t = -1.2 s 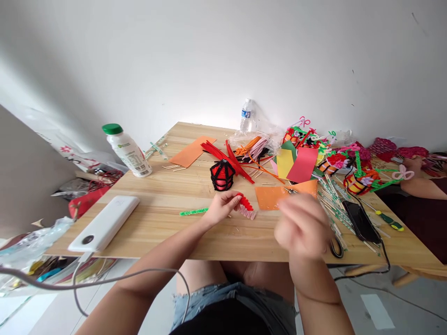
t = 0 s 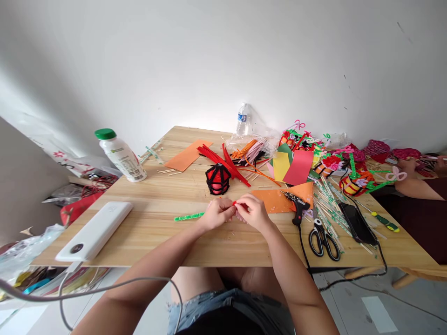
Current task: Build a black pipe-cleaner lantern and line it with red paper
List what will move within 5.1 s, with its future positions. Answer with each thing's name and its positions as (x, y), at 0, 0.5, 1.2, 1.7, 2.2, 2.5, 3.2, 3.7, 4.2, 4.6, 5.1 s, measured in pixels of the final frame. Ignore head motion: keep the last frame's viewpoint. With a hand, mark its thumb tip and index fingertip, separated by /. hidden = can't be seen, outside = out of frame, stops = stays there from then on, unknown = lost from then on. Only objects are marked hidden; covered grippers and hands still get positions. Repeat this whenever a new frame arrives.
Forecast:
left hand: (236, 207)/(233, 218) (240, 209)/(235, 215) (238, 206)/(231, 217) (238, 207)/(232, 215) (239, 208)/(234, 213) (238, 204)/(232, 211) (241, 210)/(237, 209) (238, 207)/(234, 213) (237, 200)/(239, 201) (237, 202)/(241, 197) (238, 201)/(238, 199)
right hand: (238, 203)/(236, 205) (238, 204)/(234, 206) (238, 204)/(232, 202) (239, 203)/(234, 204) (236, 202)/(234, 203) (237, 202)/(236, 202) (238, 202)/(236, 204) (239, 203)/(233, 205) (244, 199)/(241, 199) (243, 199)/(240, 197) (237, 202)/(238, 195)

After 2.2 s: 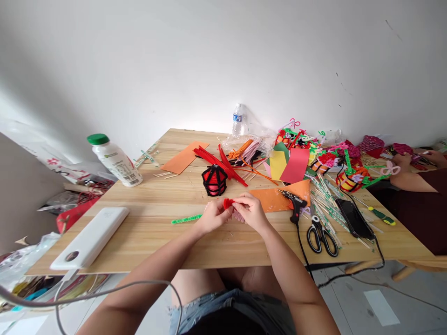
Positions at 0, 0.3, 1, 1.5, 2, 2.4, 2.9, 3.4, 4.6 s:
red pipe-cleaner flower: (228, 203) (228, 200) (228, 202) (224, 205) (233, 199) (231, 200) (232, 205) (230, 199) (235, 212)
left hand: (236, 208)/(231, 213) (235, 204)/(229, 211) (238, 210)/(235, 209) (235, 207)/(231, 214) (233, 200)/(236, 201) (234, 202)/(238, 197) (235, 201)/(235, 200) (229, 196)/(227, 194) (238, 209)/(235, 214)
right hand: (233, 202)/(231, 204) (234, 203)/(233, 203) (235, 202)/(233, 204) (236, 203)/(230, 205) (241, 199)/(238, 199) (240, 198)/(237, 197) (234, 202)/(235, 195) (235, 199)/(235, 200) (236, 205)/(235, 205)

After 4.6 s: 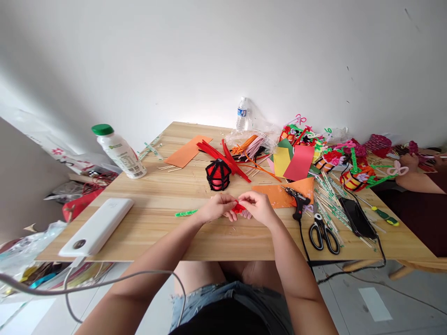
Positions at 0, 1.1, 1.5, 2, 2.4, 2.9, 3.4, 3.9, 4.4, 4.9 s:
red pipe-cleaner flower: (238, 207) (239, 211) (237, 199) (236, 199) (238, 200) (239, 207) (239, 204) (240, 203) (239, 208) (239, 209)
left hand: (242, 204)/(239, 209) (244, 212)/(241, 215) (234, 199)/(234, 200) (236, 195)/(234, 198) (238, 198)/(236, 199) (241, 202)/(239, 204) (240, 198)/(238, 206) (241, 199)/(240, 206) (242, 204)/(239, 205) (242, 206)/(237, 207)

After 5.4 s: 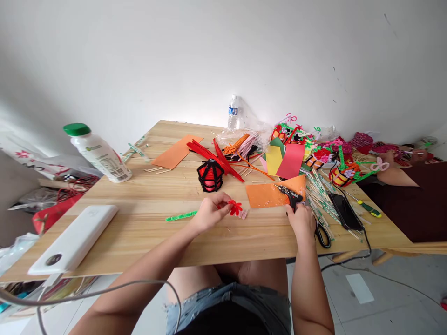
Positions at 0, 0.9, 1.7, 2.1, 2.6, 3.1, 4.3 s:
red pipe-cleaner flower: (235, 207) (257, 220) (202, 181) (213, 195) (201, 187) (203, 192) (203, 192)
black hot glue gun: (293, 197) (349, 182) (232, 174) (244, 178) (235, 186) (232, 187) (234, 190)
left hand: (235, 206)/(233, 208) (253, 218)/(255, 219) (202, 180)/(198, 185) (214, 192)/(210, 196) (202, 186)/(197, 189) (202, 191)/(201, 192) (202, 191)/(201, 192)
right hand: (290, 205)/(295, 208) (336, 190)/(339, 192) (231, 187)/(236, 182) (243, 191)/(244, 188) (236, 198)/(234, 196) (233, 200)/(233, 191) (235, 203)/(235, 189)

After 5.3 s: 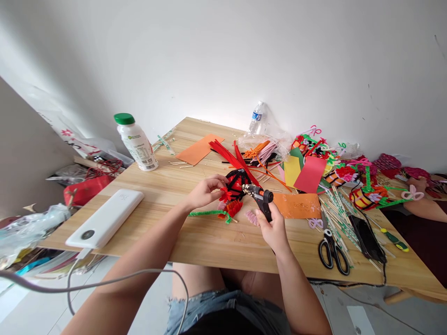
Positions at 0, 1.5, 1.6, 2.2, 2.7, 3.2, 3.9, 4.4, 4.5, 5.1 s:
red pipe-cleaner flower: (226, 195) (225, 186) (226, 187) (239, 184) stops
black hot glue gun: (261, 197) (289, 204) stops
left hand: (225, 193)/(223, 194) (225, 184)/(219, 186) (227, 185)/(221, 187) (235, 183)/(236, 185) (236, 182)/(237, 183) (235, 179)/(237, 183) (235, 181)/(245, 177) (236, 180)/(242, 179) stops
right hand: (256, 210)/(257, 197) (289, 211)/(290, 214) (288, 209)/(289, 212) (246, 182)/(242, 182) (245, 181)/(241, 182) (245, 180)/(240, 181) (246, 182)/(241, 182) (247, 182)/(242, 182) (247, 181)/(242, 182) (240, 189)/(238, 180)

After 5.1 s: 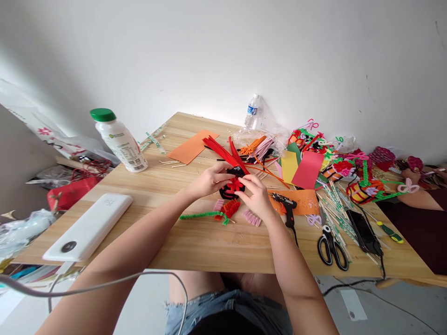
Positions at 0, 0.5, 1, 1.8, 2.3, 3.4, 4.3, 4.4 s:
left hand: (231, 182)/(236, 179) (229, 181)/(236, 179) (228, 187)/(237, 178) stops

